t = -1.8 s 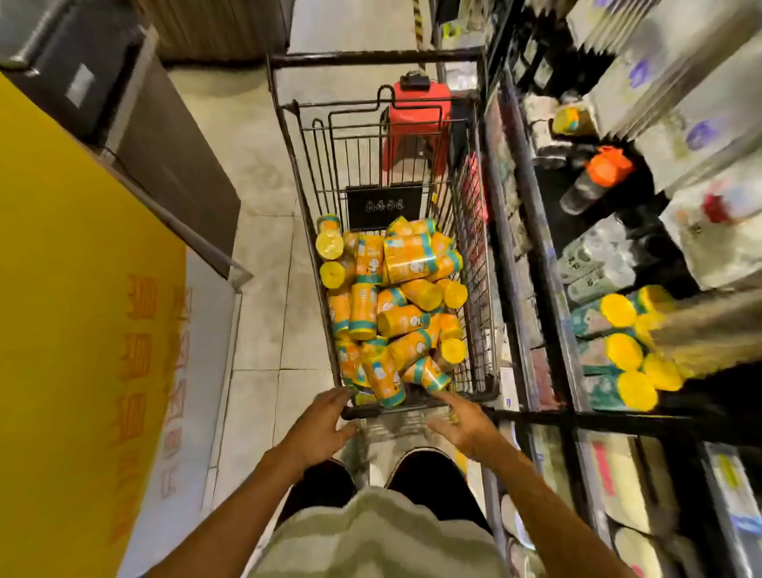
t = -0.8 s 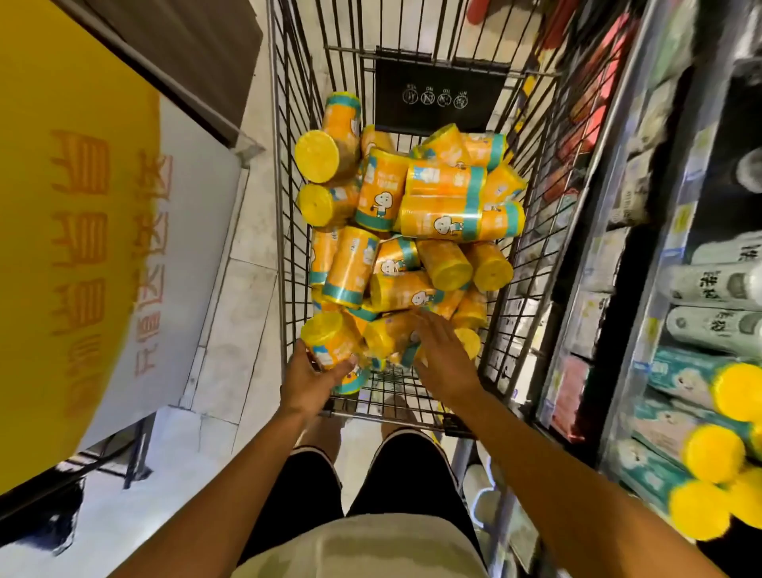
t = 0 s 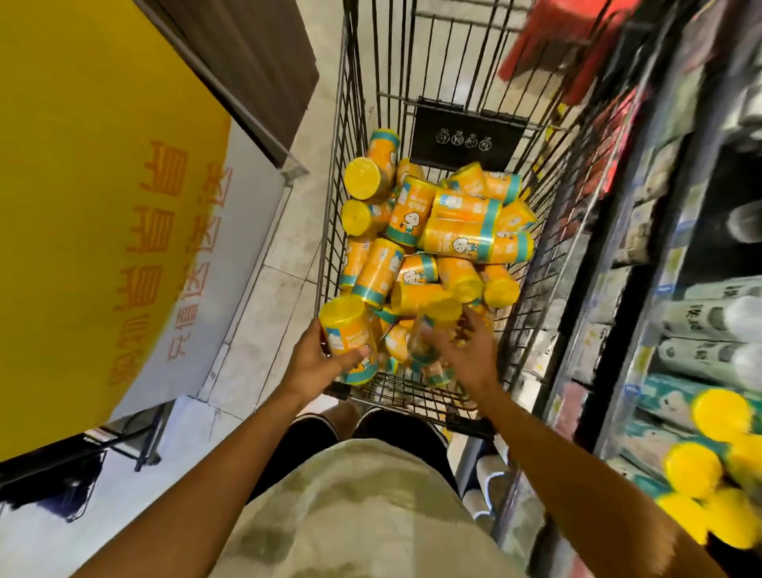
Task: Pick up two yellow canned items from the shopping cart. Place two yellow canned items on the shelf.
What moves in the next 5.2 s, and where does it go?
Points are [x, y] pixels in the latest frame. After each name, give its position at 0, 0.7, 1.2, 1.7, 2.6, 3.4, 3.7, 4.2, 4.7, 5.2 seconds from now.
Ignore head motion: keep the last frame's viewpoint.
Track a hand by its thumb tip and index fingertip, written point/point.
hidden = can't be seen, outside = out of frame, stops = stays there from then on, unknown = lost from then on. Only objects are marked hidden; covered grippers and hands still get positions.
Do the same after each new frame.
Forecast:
yellow can with teal band: [349, 340] [319, 367] [249, 436] outside hidden hidden hidden hidden hidden hidden
yellow can with teal band: [435, 328] [434, 369] [342, 488] outside hidden hidden hidden hidden hidden hidden
left hand: [366, 352]/[344, 321] [329, 377]/[347, 323] [257, 447]/[298, 398] outside unknown
right hand: [427, 328]/[447, 306] [471, 359]/[435, 339] [299, 534]/[377, 450] outside unknown

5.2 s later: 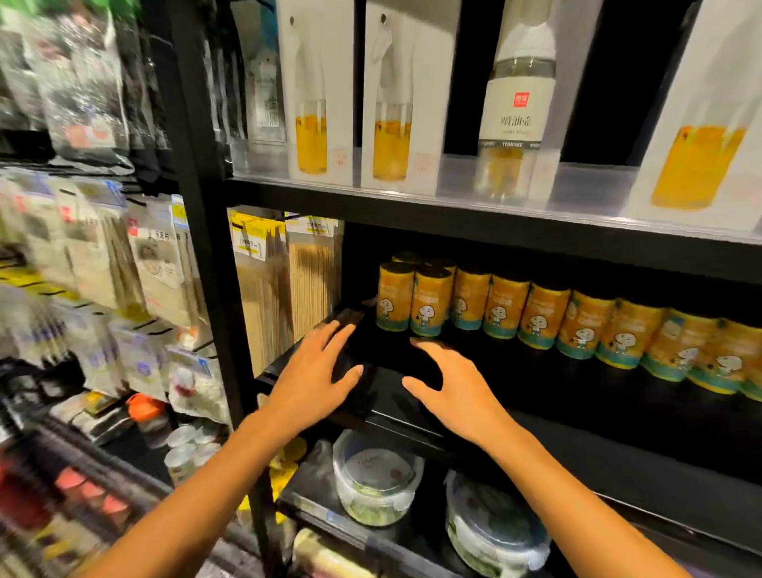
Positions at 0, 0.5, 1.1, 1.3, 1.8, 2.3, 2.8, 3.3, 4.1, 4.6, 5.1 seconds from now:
left hand: [361, 366]/[348, 329] outside outside outside outside outside outside outside outside outside outside
right hand: [404, 378]/[414, 342] outside outside outside outside outside outside outside outside outside outside

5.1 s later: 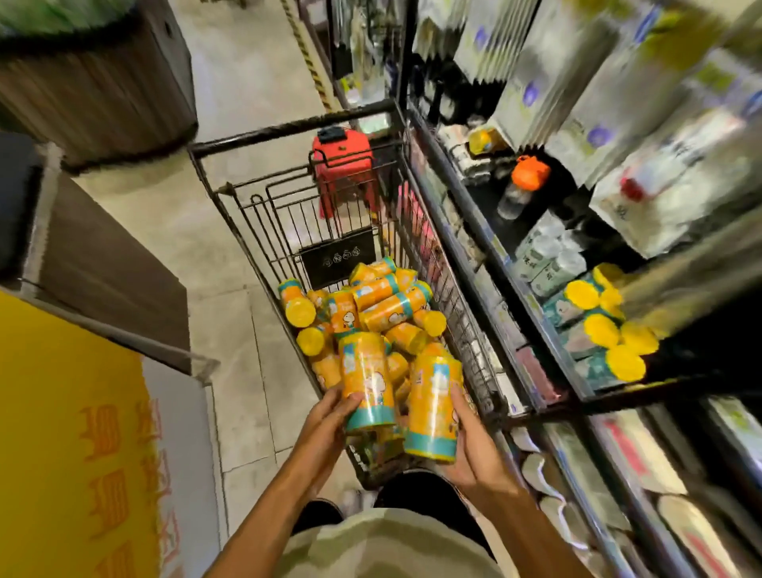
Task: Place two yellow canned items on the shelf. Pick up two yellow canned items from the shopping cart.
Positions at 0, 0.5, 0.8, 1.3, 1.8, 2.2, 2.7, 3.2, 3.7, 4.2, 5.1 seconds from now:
yellow can with teal band: [367, 381] [449, 483] outside outside outside outside outside outside outside outside outside
yellow can with teal band: [433, 406] [517, 567] outside outside hidden hidden hidden hidden hidden outside hidden
left hand: [362, 401]/[367, 386] [461, 572]/[450, 482] outside outside unknown
right hand: [444, 385]/[413, 380] outside/[535, 529] outside outside unknown

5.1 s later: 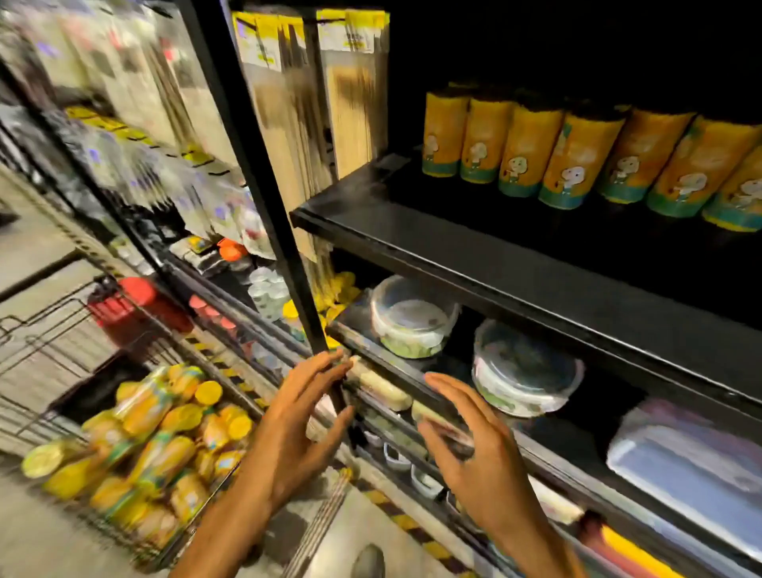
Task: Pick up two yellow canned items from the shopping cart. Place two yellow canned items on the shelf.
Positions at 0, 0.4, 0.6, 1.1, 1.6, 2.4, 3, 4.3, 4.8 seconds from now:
yellow can with teal band: [163, 462] [163, 462] [163, 462] [163, 462] [163, 462] [156, 471] [131, 467] [74, 505] [60, 482]
yellow can with teal band: hidden [183, 505] [183, 505] [183, 505] [183, 505] [183, 505] hidden [170, 488] [137, 436]
left hand: [352, 406]/[354, 363] [241, 557]/[229, 504] outside/[177, 542] outside outside/[44, 575] [140, 515]/[132, 504] [103, 478]/[109, 484] [62, 508]/[61, 512] [49, 484]/[49, 488]
right hand: [423, 425]/[425, 379] [344, 521]/[345, 478] [305, 535]/[311, 494] [175, 562]/[192, 523] [143, 505]/[143, 480] [152, 460]/[162, 476] [127, 462]/[135, 463] [165, 503]/[186, 486] [124, 433]/[151, 430]

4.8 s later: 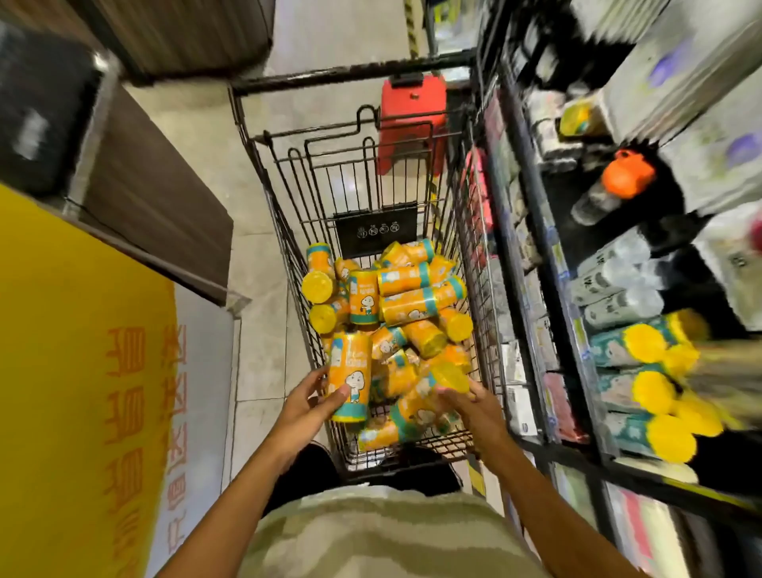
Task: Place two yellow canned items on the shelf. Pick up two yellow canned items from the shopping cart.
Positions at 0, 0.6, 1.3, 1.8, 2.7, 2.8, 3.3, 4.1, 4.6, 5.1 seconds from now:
yellow can with teal band: [350, 377] [306, 455] outside outside hidden hidden hidden hidden hidden hidden
yellow can with teal band: [431, 394] [377, 519] outside outside hidden hidden hidden hidden hidden hidden
left hand: [349, 389]/[338, 369] [305, 455]/[315, 423] outside outside unknown
right hand: [431, 395]/[438, 384] [364, 519]/[380, 480] outside outside unknown

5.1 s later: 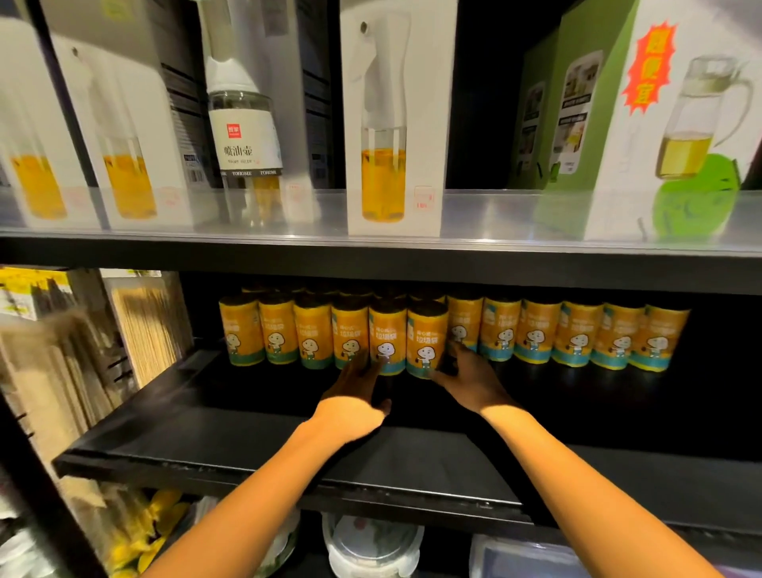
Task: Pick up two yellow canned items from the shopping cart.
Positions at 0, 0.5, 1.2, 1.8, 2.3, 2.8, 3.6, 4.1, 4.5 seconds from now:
left hand: [390, 401]/[382, 350] [355, 510]/[353, 452] outside unknown
right hand: [426, 373]/[436, 339] [416, 516]/[415, 456] outside outside outside outside outside outside outside

